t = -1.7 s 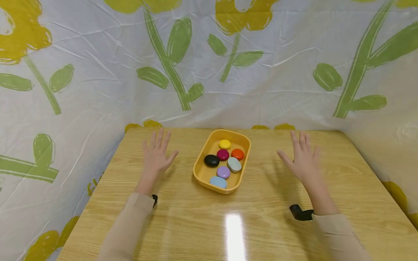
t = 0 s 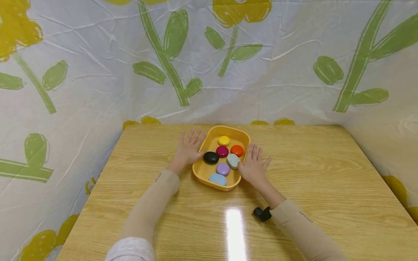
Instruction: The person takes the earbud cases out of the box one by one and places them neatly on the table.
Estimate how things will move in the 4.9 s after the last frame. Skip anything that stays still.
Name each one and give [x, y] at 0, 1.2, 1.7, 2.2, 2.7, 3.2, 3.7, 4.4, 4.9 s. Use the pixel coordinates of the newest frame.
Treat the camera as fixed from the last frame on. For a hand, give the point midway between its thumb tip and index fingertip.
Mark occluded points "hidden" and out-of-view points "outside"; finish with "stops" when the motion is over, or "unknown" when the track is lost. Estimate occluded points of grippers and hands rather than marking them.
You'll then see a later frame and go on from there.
orange plastic box: [221, 157] [227, 173] [227, 183] [228, 190] stops
yellow earbud case: [224, 141] [224, 141] [224, 141] [224, 141] [224, 141] [224, 141] [224, 141] [222, 167] [221, 168]
left hand: [212, 143] [212, 161] [211, 170] [210, 177] stops
right hand: [253, 152] [255, 162] [256, 170] [257, 176] [254, 173] [237, 161] [228, 169] [223, 170] [222, 172]

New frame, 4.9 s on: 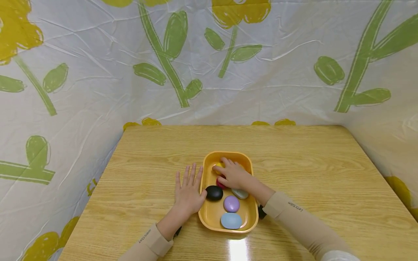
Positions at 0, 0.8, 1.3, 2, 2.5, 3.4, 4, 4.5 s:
yellow earbud case: [220, 168] [222, 169] [223, 164] [262, 151] [267, 164] stops
right hand: [222, 173] [225, 174] [226, 169] [263, 155] [269, 165] [265, 159] [233, 164] [222, 182]

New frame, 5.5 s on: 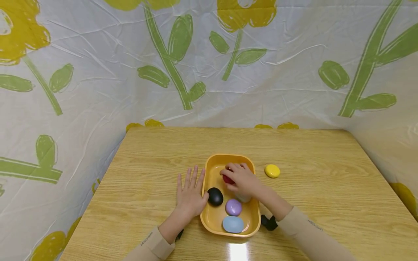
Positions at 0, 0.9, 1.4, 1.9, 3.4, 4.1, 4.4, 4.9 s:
magenta earbud case: [228, 177] [286, 160] [290, 170] stops
lavender earbud case: [234, 207] [234, 207] [234, 207] [234, 207] [232, 209] [233, 208] [244, 184] [288, 162]
right hand: [231, 180] [287, 159] [292, 170] [291, 171] [236, 212] [236, 210] [246, 189] [288, 165]

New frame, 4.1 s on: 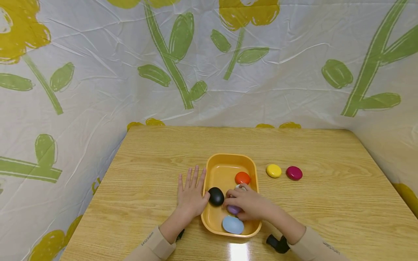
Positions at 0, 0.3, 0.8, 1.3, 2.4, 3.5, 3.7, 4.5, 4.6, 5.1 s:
lavender earbud case: [234, 208] [246, 185] [291, 162] [313, 168] [313, 174] stops
right hand: [238, 211] [248, 189] [290, 165] [312, 168] [313, 169] [249, 172] [248, 176] [246, 181] [246, 181] [242, 178]

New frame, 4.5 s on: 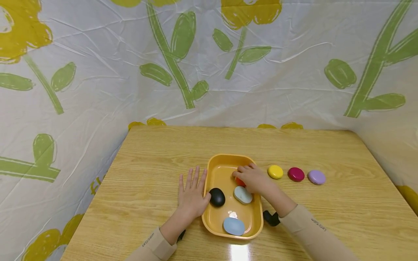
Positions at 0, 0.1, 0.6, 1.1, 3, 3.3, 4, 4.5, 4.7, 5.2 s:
red-orange earbud case: [240, 181] [240, 181] [239, 177] [270, 158] [337, 180] stops
right hand: [247, 181] [247, 181] [243, 179] [272, 159] [340, 180] [336, 165] [265, 165] [243, 187] [241, 194] [240, 197]

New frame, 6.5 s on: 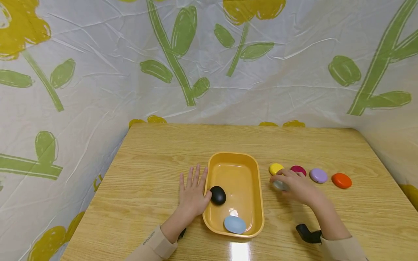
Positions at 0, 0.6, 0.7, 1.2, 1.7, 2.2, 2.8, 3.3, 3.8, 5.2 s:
light blue earbud case: [235, 224] [235, 224] [235, 224] [235, 224] [235, 224] [233, 224] [231, 222] [233, 214] [269, 179] [304, 190]
right hand: [283, 188] [283, 192] [283, 191] [268, 179] [239, 210] [235, 223] [236, 226] [238, 215] [273, 180] [308, 193]

